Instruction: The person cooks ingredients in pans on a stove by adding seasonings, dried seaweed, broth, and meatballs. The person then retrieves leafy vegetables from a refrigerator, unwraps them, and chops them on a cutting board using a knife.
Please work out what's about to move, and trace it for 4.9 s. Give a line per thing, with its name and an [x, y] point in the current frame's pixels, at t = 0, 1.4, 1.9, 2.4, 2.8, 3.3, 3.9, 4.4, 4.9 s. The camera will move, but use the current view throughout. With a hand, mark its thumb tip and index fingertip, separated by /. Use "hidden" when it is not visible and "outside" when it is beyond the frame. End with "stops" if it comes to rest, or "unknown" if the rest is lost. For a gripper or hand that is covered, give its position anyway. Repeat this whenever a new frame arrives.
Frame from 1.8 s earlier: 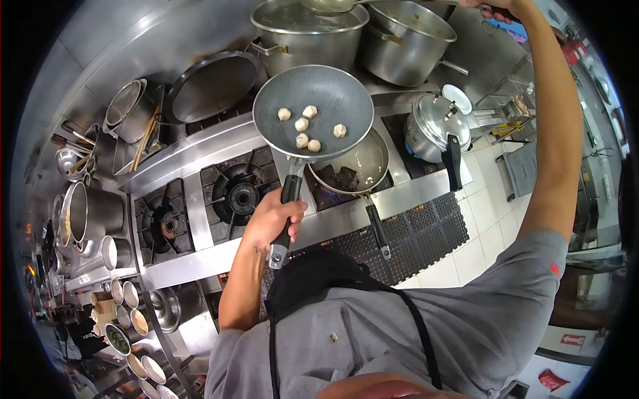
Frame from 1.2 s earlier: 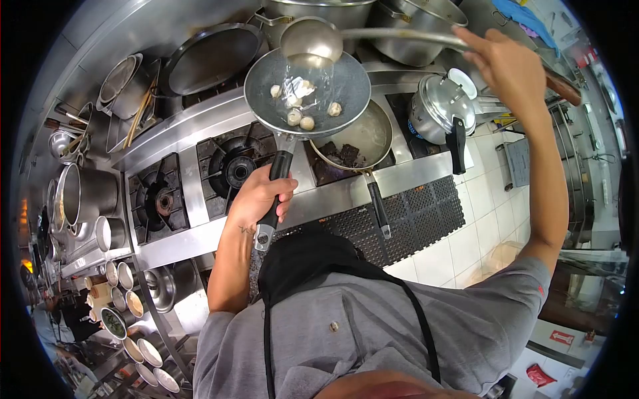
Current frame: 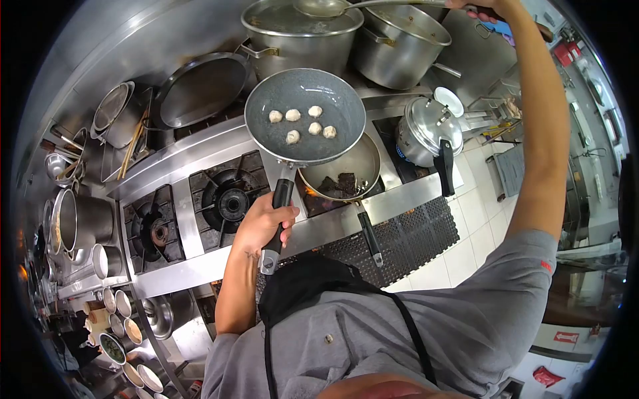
grey frying pan with black handle: [305, 118] [290, 110] [292, 107] [256, 176] [230, 201] stops
long steel ladle with wooden handle: [404, 2] [373, 15] outside [321, 135] [288, 163] [282, 182] [277, 197] [200, 306] [222, 362]
left hand: [298, 209]/[293, 208] [288, 211]/[282, 210] [283, 203]/[279, 202] [250, 257]/[245, 257] [240, 275]/[236, 275] [233, 276]/[243, 278] [241, 278]/[254, 274] outside unknown
right hand: [454, 8]/[465, 13] [398, 11]/[405, 11] outside/[459, 3] [378, 139]/[371, 103] [333, 182]/[333, 158] [337, 211]/[339, 202] [324, 236]/[331, 223] [244, 305]/[246, 298] [249, 360]/[252, 355]

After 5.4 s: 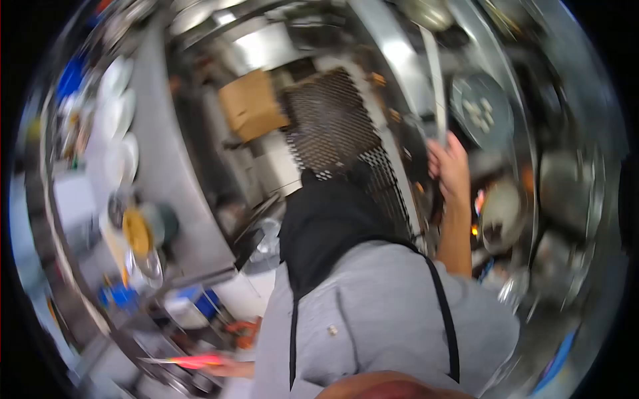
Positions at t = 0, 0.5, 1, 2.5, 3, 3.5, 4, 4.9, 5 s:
long steel ladle with wooden handle: [438, 90] [494, 139] [512, 192] hidden [366, 153] [284, 86] [238, 9] outside outside
red and yellow stove lighter: [194, 361] [364, 94] [433, 90] [110, 352] hidden hidden hidden hidden hidden
left hand: [208, 337]/[200, 331] [344, 103]/[359, 91] [418, 89]/[435, 88] [116, 357]/[115, 355] [111, 259]/[96, 256] [298, 102]/[292, 96] [216, 5]/[218, 15] outside outside
right hand: [430, 141]/[434, 140] [483, 173]/[484, 175] [488, 218]/[488, 222] [356, 133]/[373, 148] [358, 177]/[362, 185] [300, 81]/[302, 94] outside outside outside

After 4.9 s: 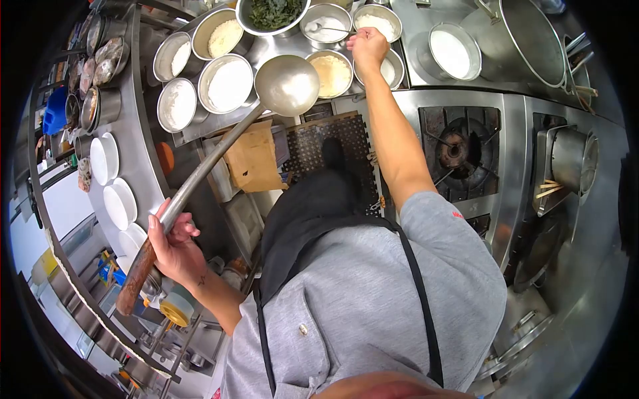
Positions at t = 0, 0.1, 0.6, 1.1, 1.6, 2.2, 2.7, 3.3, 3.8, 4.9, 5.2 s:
long steel ladle with wooden handle: [212, 160] [209, 159] [213, 148] [228, 157] [246, 166] [239, 211] [221, 214] [220, 212] [221, 205] [424, 325] [421, 322]
small metal seasoning spoon: [334, 29] [338, 28] [358, 34] [393, 74] [413, 81] [336, 77] [344, 85] [334, 87] [357, 76] hidden hidden
left hand: [147, 221]/[167, 199] [147, 215]/[166, 196] [150, 186]/[180, 166] [150, 213]/[178, 188] [170, 210]/[198, 185] [174, 257]/[198, 233] [173, 260]/[192, 236] [171, 256]/[191, 232] [169, 241]/[192, 217] [301, 247]/[304, 233] [287, 251]/[285, 242]
right hand: [359, 30]/[355, 32] [366, 31]/[361, 32] [402, 40]/[396, 39] [414, 79]/[415, 78] [439, 93]/[436, 89] [358, 80]/[356, 75] [373, 75]/[370, 75] [354, 85]/[349, 81] [387, 74]/[386, 69] [406, 326]/[410, 328] [411, 316]/[409, 313]

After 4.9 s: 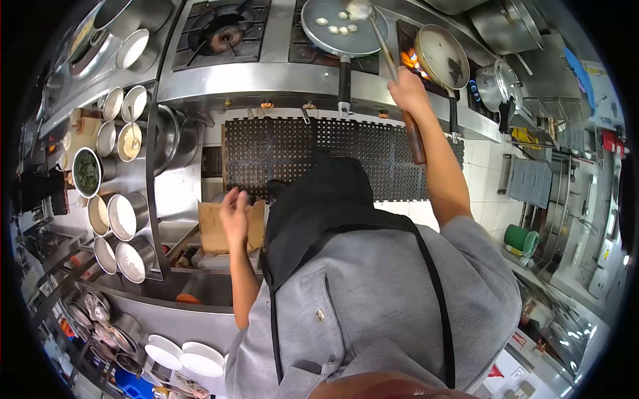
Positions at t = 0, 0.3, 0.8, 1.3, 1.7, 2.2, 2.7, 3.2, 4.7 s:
long steel ladle with wooden handle: [387, 58] [391, 65] [425, 52] [421, 52] [392, 69] [441, 110] [460, 194] hidden hidden
left hand: [241, 193]/[237, 188] [240, 210]/[239, 209] [314, 221]/[312, 221] [351, 261]/[350, 258] [385, 268]/[384, 266] [424, 270]/[423, 265] [441, 273]/[445, 270] [418, 367]/[416, 364] outside
right hand: [390, 83]/[399, 79] [381, 78]/[381, 82] [425, 66]/[425, 63] [419, 50]/[419, 52] [387, 86]/[393, 74] [425, 127]/[437, 102] [433, 260]/[427, 256] [404, 310]/[397, 308] outside

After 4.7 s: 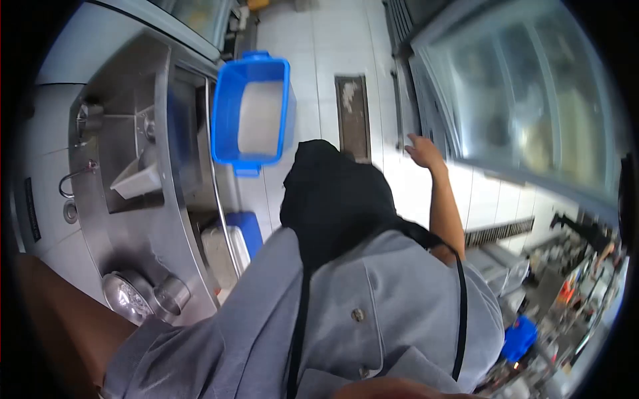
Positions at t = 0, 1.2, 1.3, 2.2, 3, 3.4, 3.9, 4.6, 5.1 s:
right hand: [406, 147]/[410, 136] outside outside unknown

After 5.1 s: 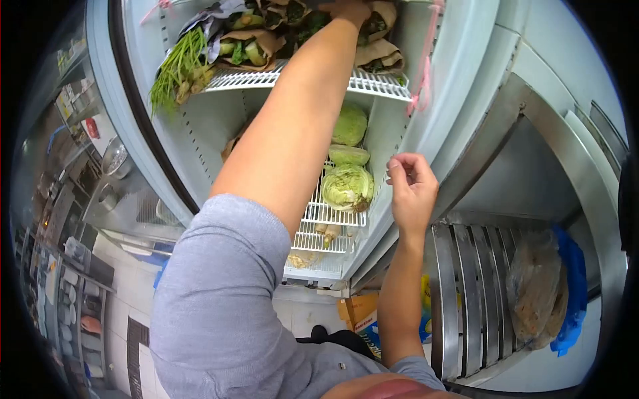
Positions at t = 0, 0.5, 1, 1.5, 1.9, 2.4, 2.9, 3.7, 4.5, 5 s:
leafy greens wrapped in brown paper: [247, 19] [249, 20] [258, 15] [252, 11] [290, 18] [268, 237] outside [117, 341] [73, 325] [51, 322]
left hand: [364, 26]/[355, 23] [227, 36]/[210, 25] [219, 46]/[187, 27] [219, 49]/[179, 31] [215, 42]/[180, 30] [250, 288]/[267, 271] outside [107, 352]/[110, 341] [61, 320]/[64, 317] unknown
right hand: [393, 160]/[393, 160] [272, 17]/[272, 15] [264, 9]/outside [253, 10]/[253, 1] [265, 45]/[282, 31] [281, 350]/[281, 346] outside [99, 339]/[97, 338] [61, 323]/[62, 323] [44, 313]/[44, 310]

